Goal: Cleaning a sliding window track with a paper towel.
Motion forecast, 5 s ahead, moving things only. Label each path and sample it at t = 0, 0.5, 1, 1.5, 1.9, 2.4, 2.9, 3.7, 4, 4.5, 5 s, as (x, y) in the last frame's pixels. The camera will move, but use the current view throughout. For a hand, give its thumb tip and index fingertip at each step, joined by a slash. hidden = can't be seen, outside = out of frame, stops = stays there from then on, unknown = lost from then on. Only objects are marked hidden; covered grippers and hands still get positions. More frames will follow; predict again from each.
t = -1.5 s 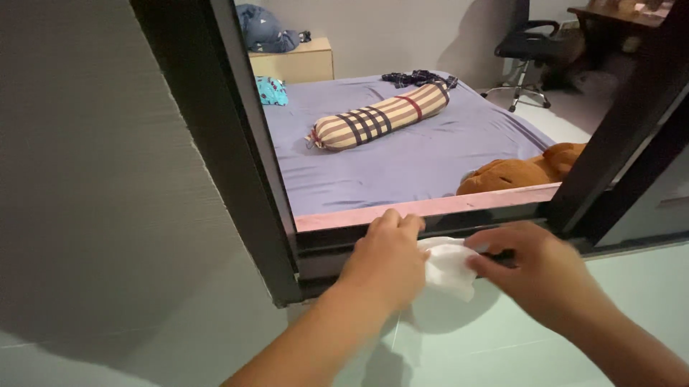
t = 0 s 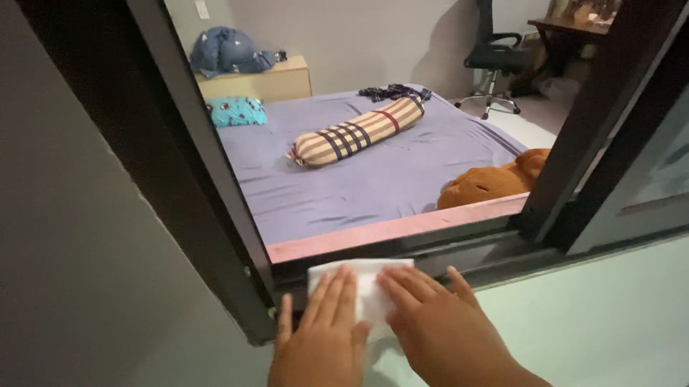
white paper towel: (364, 290) (350, 295) (491, 268) (429, 281) (351, 284) (405, 284) (480, 278) (428, 295) (513, 272) (403, 300) (472, 279)
left hand: (366, 321)/(350, 274) (342, 312)/(331, 284) (465, 278)/(464, 262) (404, 302)/(407, 286) (350, 311)/(349, 300) (390, 291)/(388, 293) (456, 285)/(457, 285) (408, 289)/(404, 296) (475, 286)/(479, 285) (388, 298)/(385, 300) (441, 292)/(438, 286)
right hand: (394, 324)/(384, 281) (376, 300)/(365, 288) (519, 265)/(510, 257) (454, 280)/(450, 270) (372, 300)/(375, 288) (420, 285)/(422, 281) (499, 271)/(489, 261) (454, 278)/(443, 276) (539, 264)/(524, 260) (430, 281)/(420, 283) (499, 273)/(484, 268)

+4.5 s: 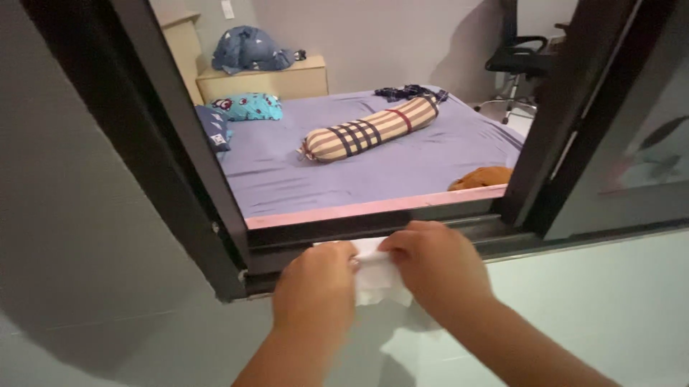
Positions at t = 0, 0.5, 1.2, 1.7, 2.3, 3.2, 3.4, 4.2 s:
white paper towel: (371, 269) (445, 254) (390, 270) (401, 264) (454, 263) (382, 267) (473, 252) (370, 267)
left hand: (354, 264)/(354, 268) (414, 266)/(411, 260) (367, 268)/(369, 267) (376, 262)/(377, 258) (433, 261)/(434, 251) (350, 269)/(358, 266) (439, 259)/(446, 249) (339, 266)/(344, 267)
right hand: (400, 252)/(391, 255) (471, 248)/(457, 244) (416, 252)/(405, 255) (425, 259)/(414, 250) (488, 253)/(472, 244) (399, 257)/(385, 256) (496, 251)/(476, 240) (398, 265)/(375, 257)

